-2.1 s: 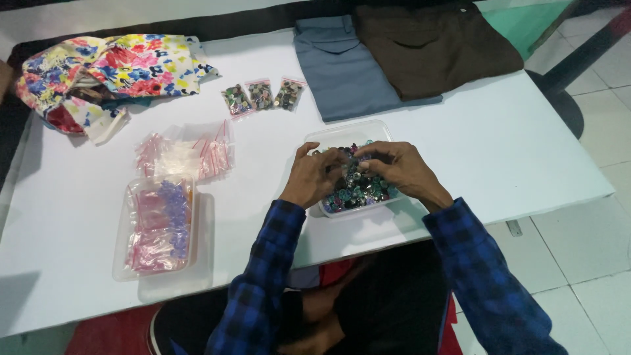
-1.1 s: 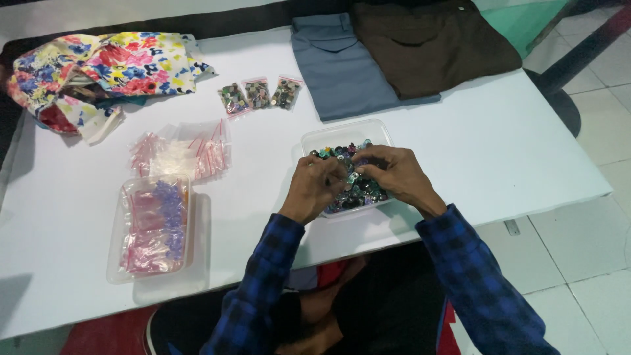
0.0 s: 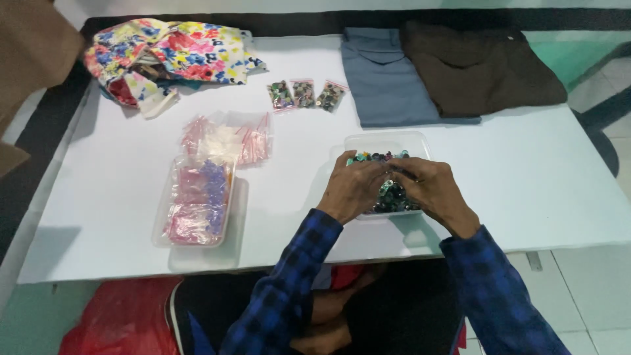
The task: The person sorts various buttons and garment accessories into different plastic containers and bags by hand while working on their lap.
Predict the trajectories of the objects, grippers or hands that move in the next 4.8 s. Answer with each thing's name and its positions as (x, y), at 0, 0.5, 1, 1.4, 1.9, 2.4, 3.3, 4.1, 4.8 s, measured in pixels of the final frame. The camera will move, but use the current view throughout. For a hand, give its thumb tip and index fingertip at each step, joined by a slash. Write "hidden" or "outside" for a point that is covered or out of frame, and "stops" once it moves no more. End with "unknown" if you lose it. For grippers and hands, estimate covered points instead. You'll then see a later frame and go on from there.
left hand: (387, 174)/(388, 170) (296, 195)/(295, 188) (287, 203)/(293, 191) (289, 203)/(284, 181) (295, 204)/(289, 182) (347, 177)/(351, 163) (362, 179)/(364, 179) (356, 151)/(365, 145) (352, 164)/(363, 162)
right hand: (390, 174)/(386, 161) (300, 192)/(294, 184) (294, 202)/(294, 184) (302, 203)/(305, 180) (301, 202)/(304, 176) (376, 177)/(369, 169) (408, 192)/(398, 191) (380, 171)/(373, 162) (401, 176)/(399, 178)

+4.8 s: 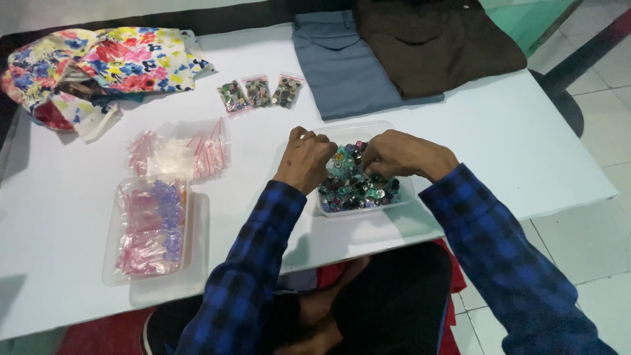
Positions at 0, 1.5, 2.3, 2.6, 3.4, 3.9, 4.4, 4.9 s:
left hand: (318, 162)/(329, 158) (330, 161)/(334, 166) (331, 163)/(335, 158) (334, 165)/(336, 159) (332, 160)/(336, 153) (331, 163)/(334, 155) (333, 161)/(336, 148) (341, 164)/(341, 142)
right hand: (367, 169)/(366, 171) (378, 181)/(375, 178) (375, 181)/(364, 177) (366, 154)/(356, 157) (365, 155)/(354, 157) (345, 159)/(346, 152) (347, 153)/(342, 147) (347, 153)/(340, 160)

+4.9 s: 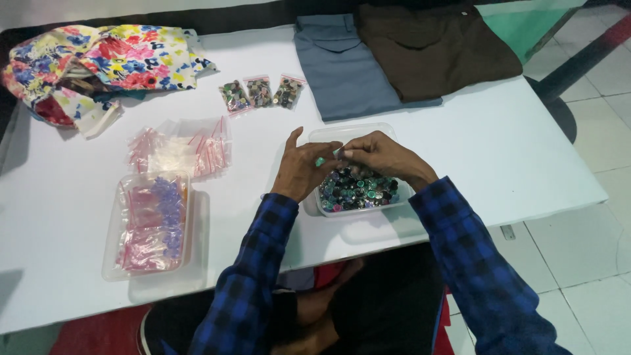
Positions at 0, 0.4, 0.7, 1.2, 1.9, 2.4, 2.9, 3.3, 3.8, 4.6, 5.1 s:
lavender button: (338, 153) (339, 152) (338, 153) (341, 151) (336, 143) (263, 206) (262, 209) (265, 211) hidden hidden hidden
left hand: (340, 165)/(340, 143) (340, 160)/(339, 146) (339, 162)/(337, 148) (343, 160)/(339, 150) (338, 149)/(332, 142) (267, 209)/(257, 206) (267, 214)/(258, 205) (268, 216)/(259, 203) (293, 187)/(292, 174) (318, 176)/(325, 159) (322, 167)/(327, 153)
right hand: (346, 154)/(338, 161) (344, 151)/(337, 156) (343, 152)/(336, 158) (345, 152)/(335, 148) (345, 146)/(334, 139) (269, 211)/(260, 207) (270, 211)/(264, 202) (270, 215)/(264, 199) (326, 180)/(320, 173) (348, 147)/(338, 143) (352, 153)/(345, 144)

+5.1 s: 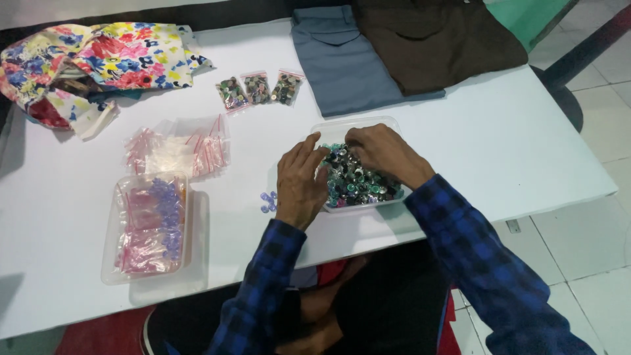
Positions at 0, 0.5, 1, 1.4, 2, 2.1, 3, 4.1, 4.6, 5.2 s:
lavender button: hidden hidden hidden hidden (343, 158) (344, 158) (267, 213) (264, 214) hidden hidden
left hand: (325, 166)/(329, 152) (321, 154)/(331, 149) (321, 153)/(330, 148) (322, 156)/(331, 149) (344, 164)/(341, 159) (342, 164)/(339, 156) (266, 215)/(258, 209) (268, 222)/(255, 206) (227, 193)/(217, 173) (230, 198)/(218, 173)
right hand: (354, 151)/(347, 142) (350, 169)/(345, 167) (351, 172)/(343, 169) (347, 171)/(342, 161) (347, 158)/(339, 158) (353, 158)/(340, 152) (276, 222)/(274, 218) (266, 218)/(266, 200) (231, 142)/(211, 123) (238, 131)/(211, 116)

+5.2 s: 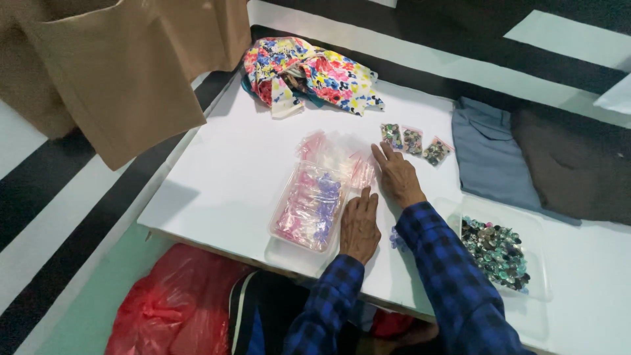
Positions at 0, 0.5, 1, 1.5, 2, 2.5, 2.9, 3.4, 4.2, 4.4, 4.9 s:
small clear zip bag with red seal: hidden (366, 156) (381, 154) (415, 190) (425, 212) (434, 239) (443, 262) (431, 275) (422, 277) (417, 268) (400, 254)
left hand: (371, 218)/(376, 195) (373, 219)/(377, 197) (376, 217)/(379, 197) (424, 210)/(418, 194) (415, 217)/(416, 206) (428, 232)/(452, 218) (423, 275)/(435, 260) (420, 280)/(418, 275) (417, 280)/(410, 270) (407, 267)/(404, 261) (387, 251)/(391, 250)
right hand: (387, 168)/(373, 148) (389, 167)/(378, 156) (401, 154)/(395, 150) (426, 193)/(430, 181) (438, 224)/(439, 212) (450, 249)/(444, 248) (456, 267)/(449, 266) (447, 281)/(444, 282) (434, 285)/(427, 279) (429, 277)/(423, 274) (416, 261)/(403, 256)

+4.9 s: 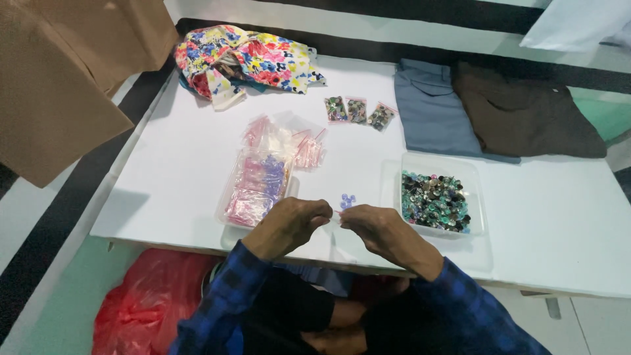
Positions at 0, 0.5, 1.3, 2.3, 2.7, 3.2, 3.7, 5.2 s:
small clear zip bag with red seal: (335, 221) (326, 217) (314, 207) (323, 199) (326, 200) (328, 202) (326, 203) (319, 200)
pinch of lavender buttons: hidden hidden (352, 203) (356, 203) (335, 191) (332, 193) (331, 197) (314, 210)
left hand: (324, 220)/(327, 218) (316, 215)/(319, 214) (309, 203)/(310, 189) (319, 198)/(319, 185) (326, 201)/(322, 187) (327, 201)/(325, 189) (324, 197)/(327, 190) (315, 198)/(315, 192)
right hand: (350, 224)/(336, 222) (333, 219)/(328, 216) (352, 214)/(354, 195) (357, 206)/(354, 201) (336, 194)/(332, 183) (342, 195)/(332, 184) (347, 203)/(340, 199) (352, 199)/(347, 194)

